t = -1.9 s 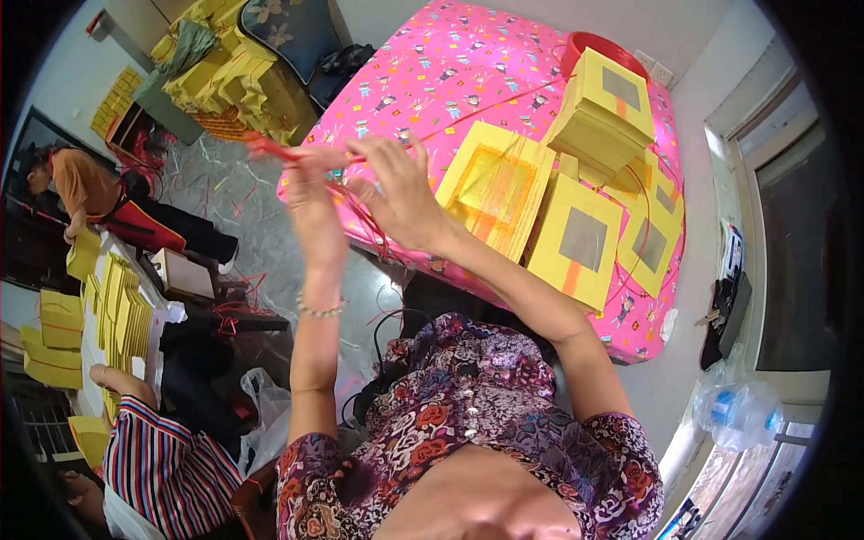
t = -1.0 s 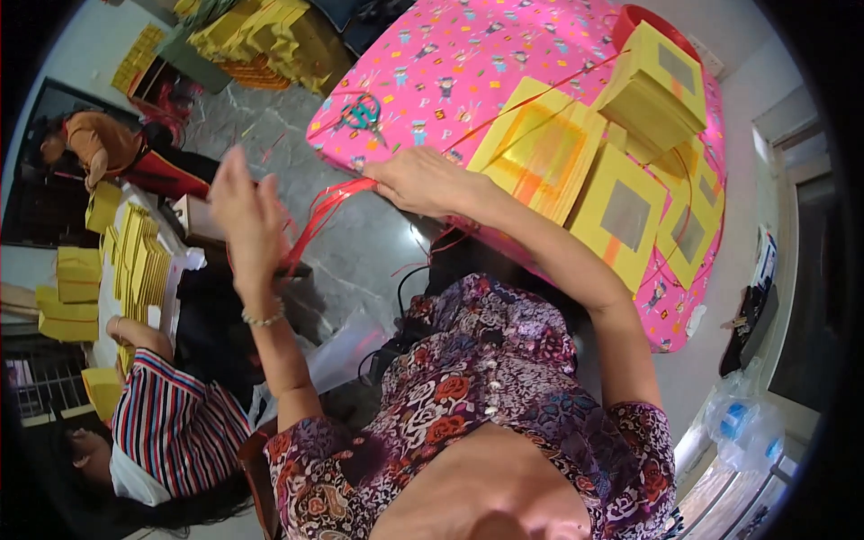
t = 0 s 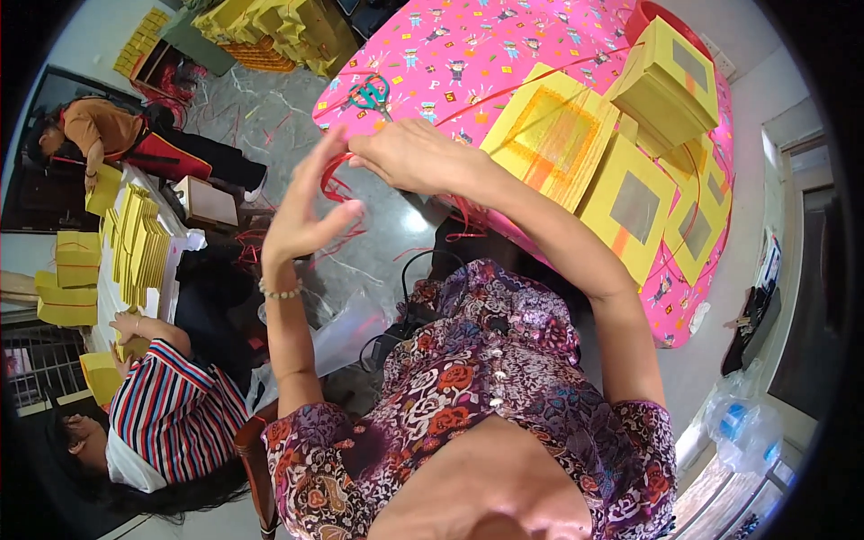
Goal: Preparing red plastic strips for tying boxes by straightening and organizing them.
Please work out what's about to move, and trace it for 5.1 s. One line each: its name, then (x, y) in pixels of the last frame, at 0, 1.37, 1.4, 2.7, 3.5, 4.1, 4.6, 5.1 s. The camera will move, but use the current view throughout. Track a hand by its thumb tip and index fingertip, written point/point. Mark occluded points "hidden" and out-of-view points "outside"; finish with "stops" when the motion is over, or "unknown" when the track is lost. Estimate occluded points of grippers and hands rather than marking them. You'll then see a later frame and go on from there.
bundle of red plastic strips: (337, 162) (348, 132) (347, 134) (425, 75) (298, 191) (296, 178) (345, 220) (290, 146)
left hand: (345, 202)/(331, 133) (270, 170)/(274, 175) (274, 171)/(279, 173) (430, 96)/(437, 77) (90, 202)/(104, 217) (81, 221)/(96, 232) (299, 164)/(286, 147) (186, 194)/(199, 207)
right hand: (356, 163)/(375, 153) (445, 113)/(455, 113) (445, 114)/(456, 114) (428, 85)/(423, 77) (365, 208)/(360, 178) (415, 172)/(417, 183) (380, 209)/(388, 198) (406, 134)/(405, 134)

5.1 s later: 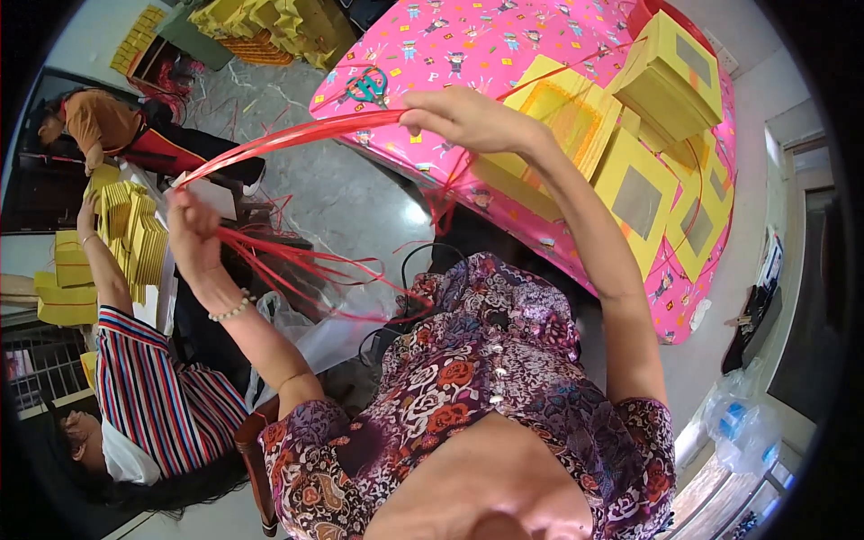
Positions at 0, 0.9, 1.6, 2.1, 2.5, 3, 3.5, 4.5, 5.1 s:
bundle of red plastic strips: (283, 138) (308, 132) (349, 226) (353, 149) (368, 213) (408, 104) (418, 88) (296, 194) (354, 208)
left hand: (179, 189)/(192, 202) (235, 156)/(253, 180) (358, 159)/(367, 180) (320, 159)/(321, 160) (404, 137)/(413, 160) (401, 111)/(424, 117) (447, 110)/(433, 91) (104, 205)/(121, 198) (356, 149)/(361, 119)
right hand: (403, 125)/(402, 124) (391, 129)/(403, 127) (382, 159)/(398, 149) (424, 134)/(444, 127) (408, 161)/(415, 146) (465, 81)/(469, 76) (431, 77)/(419, 82) (376, 210)/(379, 195) (378, 176)/(385, 168)

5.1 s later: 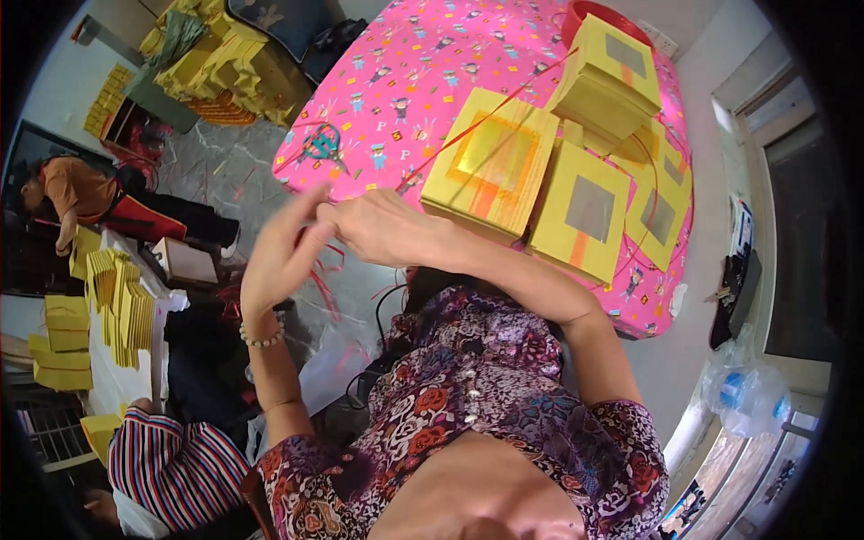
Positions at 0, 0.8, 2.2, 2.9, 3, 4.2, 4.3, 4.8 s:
bundle of red plastic strips: (321, 263) (325, 197) (315, 186) (326, 192) (325, 193) (310, 216) (290, 217) (315, 213)
tall stack of yellow flat boxes: (607, 82) (607, 82) (616, 82) (632, 93) stops
left hand: (314, 211)/(316, 182) (282, 198)/(296, 214) (270, 200)/(294, 201) (285, 207)/(307, 210) (286, 208)/(308, 211) (260, 232)/(279, 242) (223, 247)/(243, 258) (244, 246)/(235, 220)
right hand: (339, 232)/(344, 223) (534, 36)/(544, 46) (534, 102)/(536, 101) (558, 105)/(561, 105) (559, 102)/(562, 101) (361, 231)/(360, 231) (369, 214)/(376, 220) (341, 207)/(357, 211)

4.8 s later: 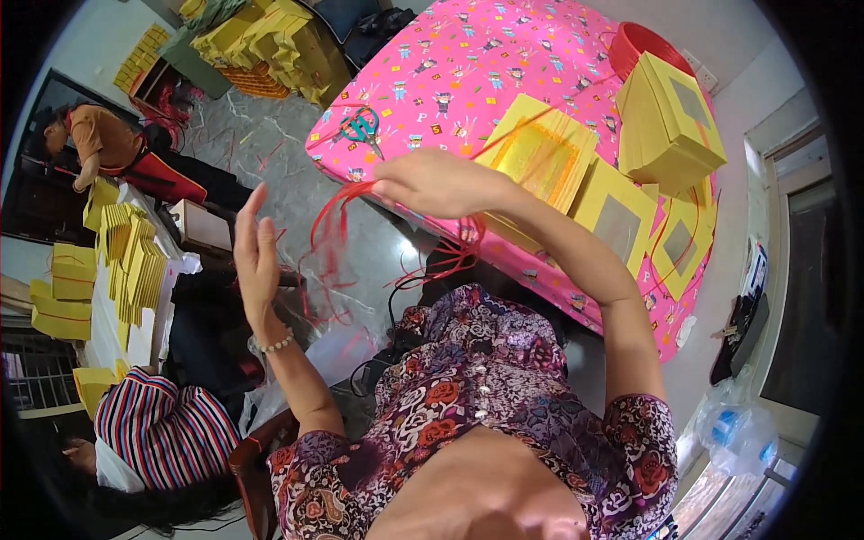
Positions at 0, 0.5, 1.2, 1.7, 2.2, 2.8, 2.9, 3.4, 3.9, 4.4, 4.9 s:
bundle of red plastic strips: (348, 193) (346, 209) (332, 214) (316, 196) (394, 191) (399, 146) (398, 142) (344, 179) (303, 269) (365, 199) (325, 196)
left hand: (269, 217)/(263, 190) (302, 225)/(305, 238) (347, 214)/(348, 203) (258, 243)/(263, 246) (400, 201)/(402, 183) (411, 158)/(421, 147) (408, 153)/(411, 139) (263, 157)/(289, 168) (122, 226)/(134, 243) (352, 190)/(344, 161) (225, 206)/(235, 212)
right hand: (376, 191)/(390, 198) (387, 205)/(394, 199) (343, 212)/(352, 203) (435, 166)/(446, 172) (407, 193)/(407, 181) (407, 138)/(401, 133) (407, 137)/(401, 133) (349, 189)/(358, 139) (371, 305)/(386, 316) (382, 217)/(407, 221) (414, 194)/(431, 210)

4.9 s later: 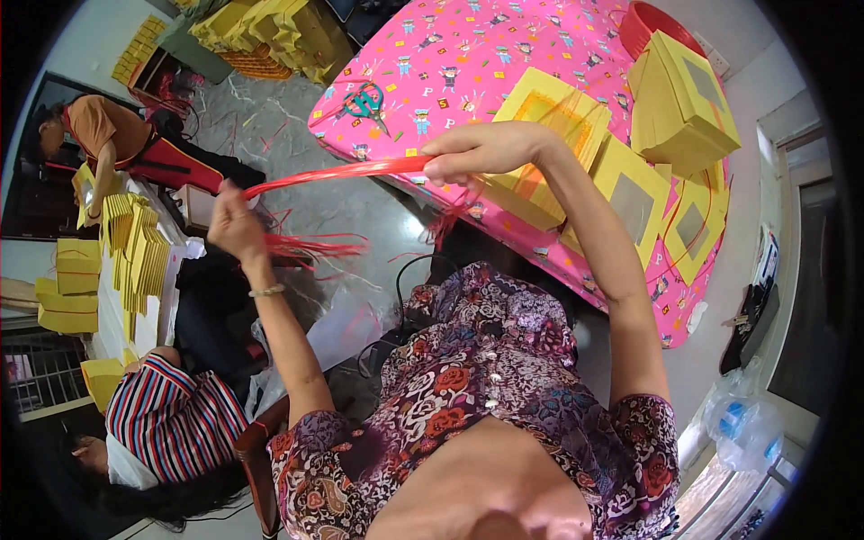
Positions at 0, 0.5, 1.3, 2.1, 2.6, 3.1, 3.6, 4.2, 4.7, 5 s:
bundle of red plastic strips: (331, 171) (338, 193) (376, 227) (396, 176) (390, 123) (382, 120) (301, 179) (344, 208) (368, 216) (379, 232)
left hand: (228, 186)/(238, 192) (322, 155)/(349, 172) (358, 171)/(365, 180) (404, 183)/(407, 168) (397, 139)/(412, 129) (388, 141)/(403, 130) (177, 117)/(193, 138) (275, 154)/(269, 147) (386, 234)/(363, 187) (381, 231)/(379, 233)
right hand: (425, 168)/(442, 185) (337, 185)/(362, 189) (371, 210)/(387, 209) (405, 172)/(417, 166) (409, 122)/(401, 120) (384, 137)/(378, 119) (337, 208)/(347, 192) (394, 190)/(395, 185) (379, 200)/(373, 193) (396, 225)/(390, 215)

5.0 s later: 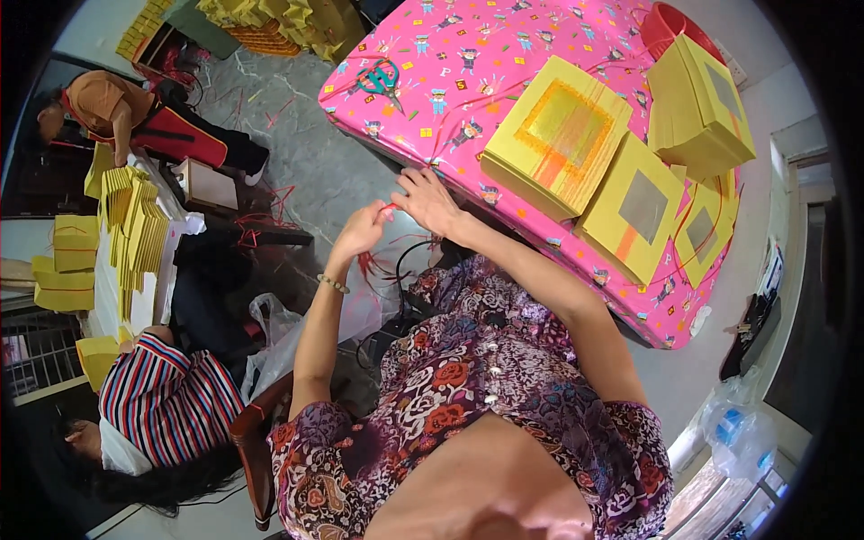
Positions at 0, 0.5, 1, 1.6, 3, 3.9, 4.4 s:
bundle of red plastic strips: (385, 213) (321, 150) (332, 181) (247, 204) (342, 212) (356, 224) (388, 193)
left hand: (387, 213)/(384, 214) (305, 164)/(297, 168) (320, 188)/(314, 189) (173, 213)/(179, 210) (333, 154)/(337, 152) (352, 151)/(357, 167) (398, 179)/(400, 163)
right hand: (403, 206)/(398, 196) (406, 187)/(397, 167) (387, 196)/(377, 165) (375, 215)/(377, 210) (354, 170)/(357, 163) (375, 171)/(393, 161) (397, 172)/(405, 160)

